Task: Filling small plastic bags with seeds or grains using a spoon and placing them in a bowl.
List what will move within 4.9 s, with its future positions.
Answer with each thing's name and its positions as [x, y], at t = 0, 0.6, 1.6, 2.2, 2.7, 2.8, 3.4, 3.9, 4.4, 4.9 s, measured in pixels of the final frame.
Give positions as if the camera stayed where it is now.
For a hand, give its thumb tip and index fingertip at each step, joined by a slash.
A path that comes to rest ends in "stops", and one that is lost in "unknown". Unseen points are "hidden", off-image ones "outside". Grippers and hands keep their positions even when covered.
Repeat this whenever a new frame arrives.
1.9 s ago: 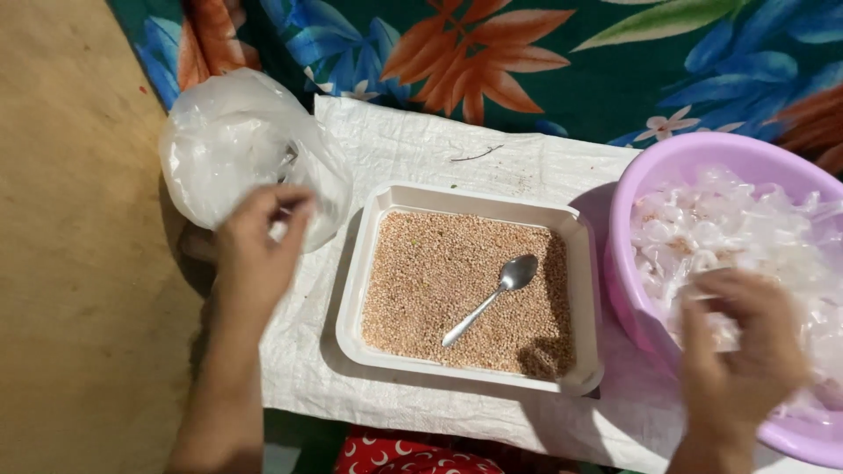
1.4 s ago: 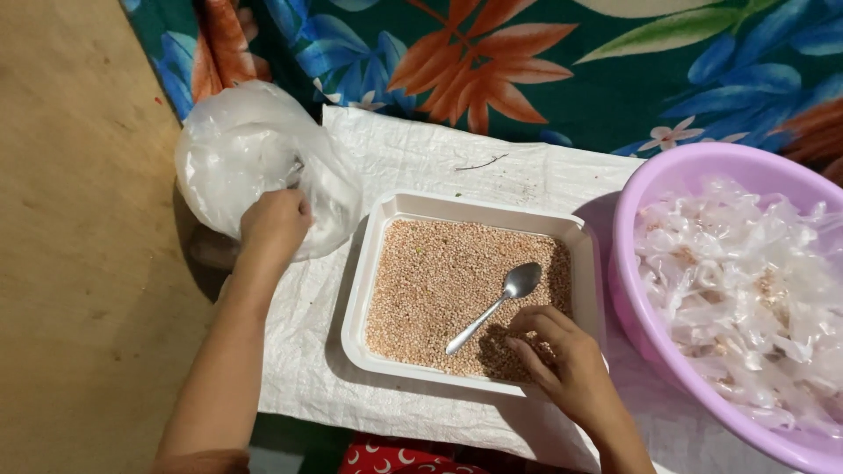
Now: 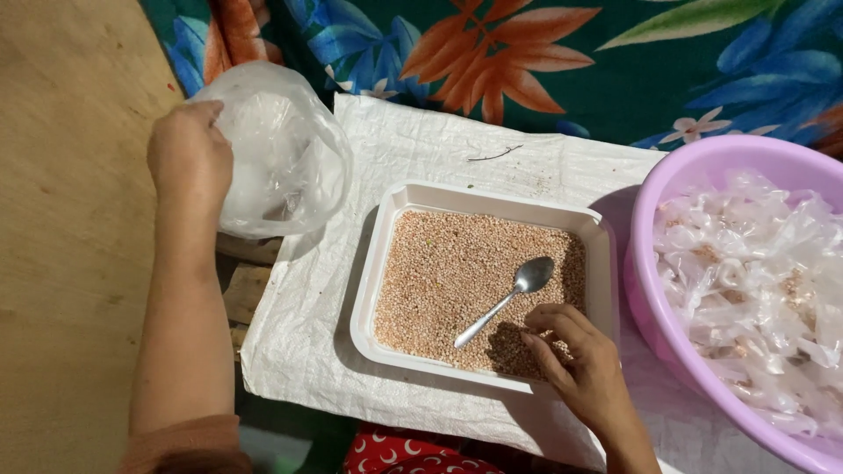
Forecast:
metal spoon: [514, 291] [514, 291] [514, 291] [516, 288] [552, 270] [566, 254] [551, 232] [528, 273] [530, 238] [531, 285]
small clear plastic bag: hidden [281, 150] [401, 243] [402, 339] [408, 360] [409, 359] [409, 363] [412, 365] [408, 368] [406, 372]
left hand: [207, 124]/[216, 100] [296, 157]/[281, 110] [412, 250]/[416, 229] [444, 291]/[441, 295] [460, 307]/[450, 295] stops
right hand: [527, 339]/[525, 330] [528, 340]/[525, 329] [527, 341]/[525, 330] [491, 329]/[478, 330] [589, 255]/[579, 253] [595, 233]/[583, 234] [584, 202]/[583, 190] [545, 218]/[540, 215] [604, 196]/[596, 190] [556, 235]/[546, 224]

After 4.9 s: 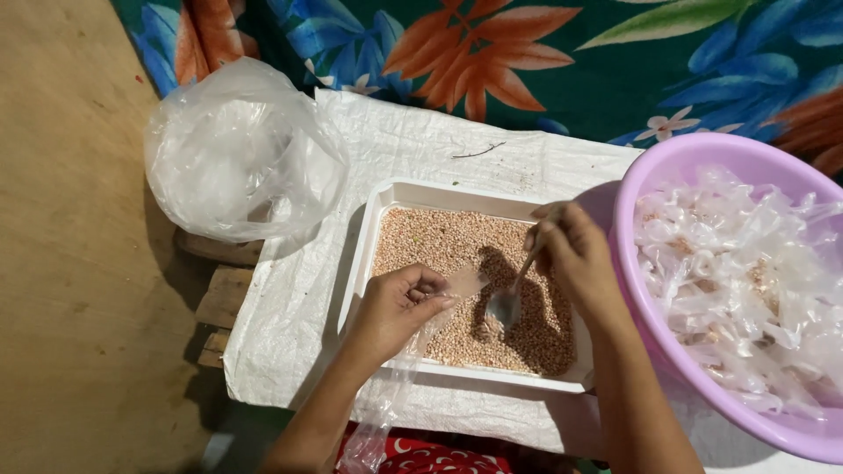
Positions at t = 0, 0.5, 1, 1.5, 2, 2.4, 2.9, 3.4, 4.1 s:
metal spoon: [519, 278] [531, 239] [520, 294] [544, 234] [516, 307] [564, 240] [535, 305] [498, 317] [498, 317]
small clear plastic bag: [399, 367] [398, 368] [400, 368] [400, 366] [401, 369] [401, 367] [400, 368] [463, 290] [552, 208]
right hand: [543, 228]/[532, 217] [610, 200]/[601, 188] [535, 253]/[524, 253] [619, 199]/[613, 195] [520, 261]/[516, 257] [627, 189]/[614, 184] [529, 258]/[523, 230] [522, 226]/[516, 226] [609, 162]/[625, 172]

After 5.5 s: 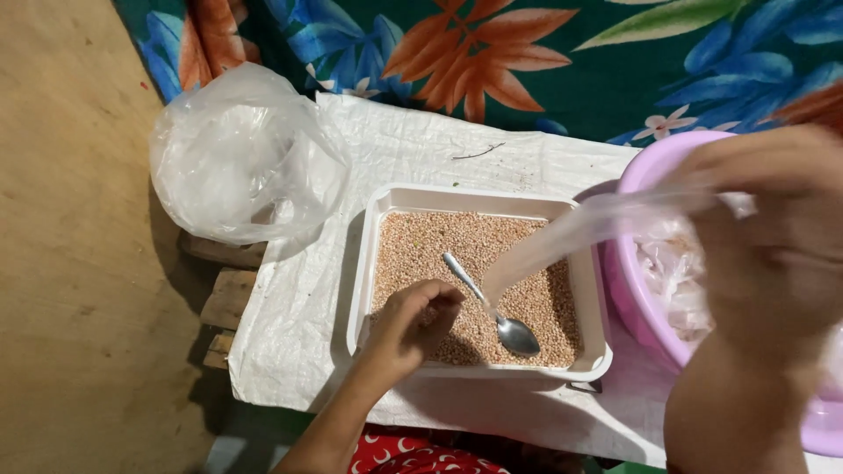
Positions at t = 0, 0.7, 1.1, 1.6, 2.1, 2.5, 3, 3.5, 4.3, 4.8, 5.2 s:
small clear plastic bag: [573, 230] [551, 252] [485, 279] [550, 221] [593, 229] [562, 225] [588, 235] [524, 282] [475, 306] [466, 315] [484, 293]
left hand: [453, 321]/[459, 305] [445, 319]/[456, 299] [445, 283]/[431, 230] [494, 281]/[510, 290] [485, 328]/[489, 348] [438, 314]/[443, 349] [453, 328]/[473, 314] [431, 335]/[431, 368] [441, 333]/[434, 354] [423, 315]/[421, 339] [466, 348]/[456, 280]
right hand: [672, 187]/[679, 190] [606, 231]/[609, 220] [518, 261]/[514, 259] [610, 170]/[616, 177] [729, 120]/[753, 120] [752, 146]/[775, 118] [454, 311]/[420, 335] [607, 206]/[585, 251] [480, 331]/[483, 278] [516, 326]/[524, 329] [523, 310]/[527, 319]

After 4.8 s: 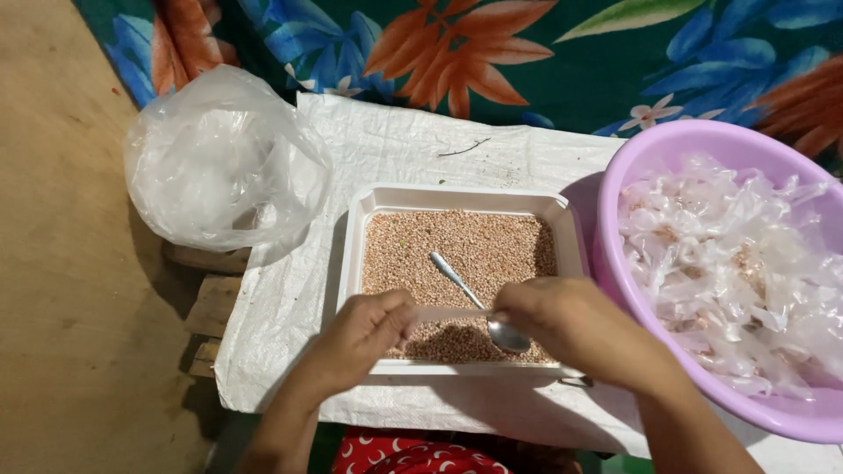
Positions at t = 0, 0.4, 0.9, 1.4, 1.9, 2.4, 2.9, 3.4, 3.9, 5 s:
small clear plastic bag: [452, 313] [468, 290] [459, 326] [462, 371] [453, 326] [424, 283] [443, 286] [438, 275] [441, 291] [477, 314]
left hand: [409, 315]/[408, 339] [453, 347]/[441, 278] [457, 319]/[463, 306] [464, 362]/[460, 359] [468, 327]/[450, 313] [430, 288]/[425, 280] [438, 295]/[440, 290] [443, 299]/[447, 287] [436, 310]/[439, 302] [447, 332]/[450, 319]
right hand: [501, 322]/[510, 324] [507, 306]/[511, 315] [480, 337]/[481, 345] [469, 349]/[478, 367] [484, 322]/[494, 344] [499, 310]/[492, 290] [454, 303]/[456, 302] [456, 307]/[447, 287] [455, 333]/[447, 331] [501, 315]/[504, 310]

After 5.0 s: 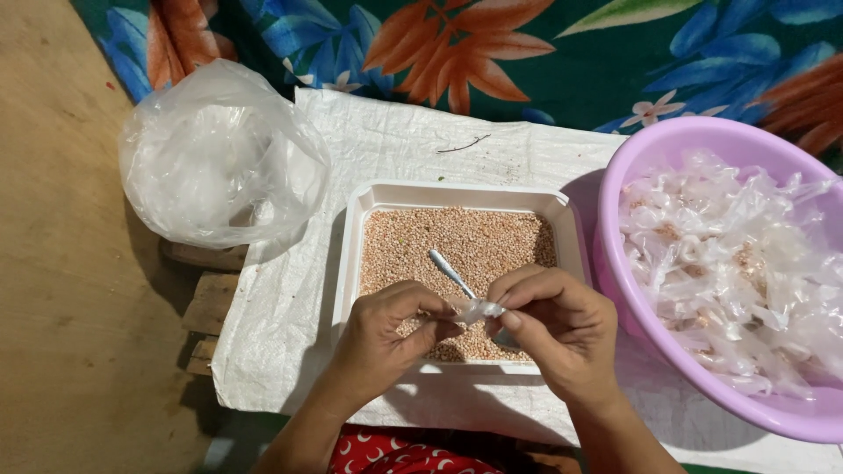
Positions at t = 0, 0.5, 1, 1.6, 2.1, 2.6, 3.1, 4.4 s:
metal spoon: [477, 300] [477, 300] [477, 300] [467, 284] [476, 279] [506, 260] [531, 273] [531, 307]
small clear plastic bag: [479, 312] [667, 260] hidden hidden hidden hidden hidden hidden
small clear plastic bag: hidden hidden hidden hidden [181, 141] [363, 211] [497, 255] [478, 255]
left hand: [449, 330]/[452, 317] [419, 318]/[418, 290] [415, 311]/[415, 291] [227, 174]/[199, 165] [188, 133]/[179, 134] [364, 209]/[358, 197] [459, 287]/[467, 272] [470, 270]/[475, 255]
right hand: [504, 314]/[508, 309] [737, 273]/[720, 268] [700, 256]/[699, 229] [497, 303]/[481, 286] [485, 296]/[485, 288] [507, 268]/[498, 254] [493, 263]/[497, 263] [484, 284]/[483, 296]

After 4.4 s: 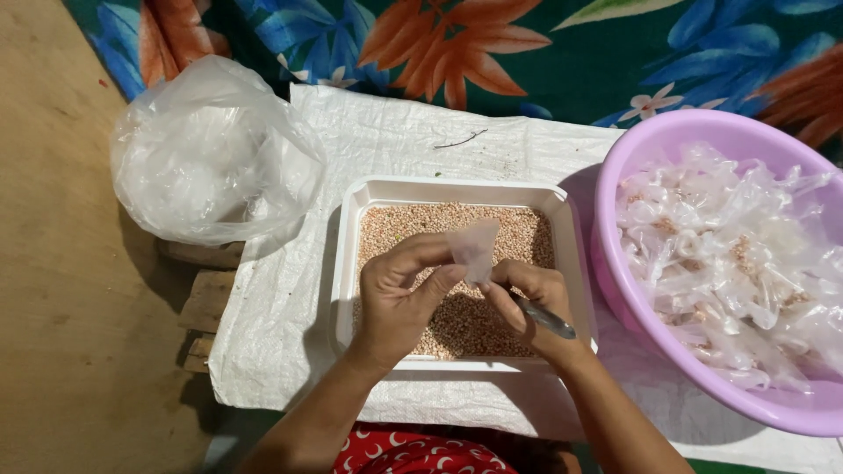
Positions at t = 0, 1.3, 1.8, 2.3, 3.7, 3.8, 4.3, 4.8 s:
metal spoon: [524, 305] [513, 267] [514, 245] [513, 277] [524, 247] [506, 252] [508, 282] [499, 253]
small clear plastic bag: [473, 253] [416, 303] [430, 292] stops
left hand: [465, 268]/[469, 253] [420, 298]/[423, 289] [418, 308]/[422, 296] stops
right hand: [480, 281]/[479, 293] [534, 237]/[519, 248] [558, 218]/[534, 231] [521, 253]/[513, 276] [548, 219]/[530, 230] [527, 233]/[510, 246] [506, 256]/[503, 275] [516, 236]/[499, 245]

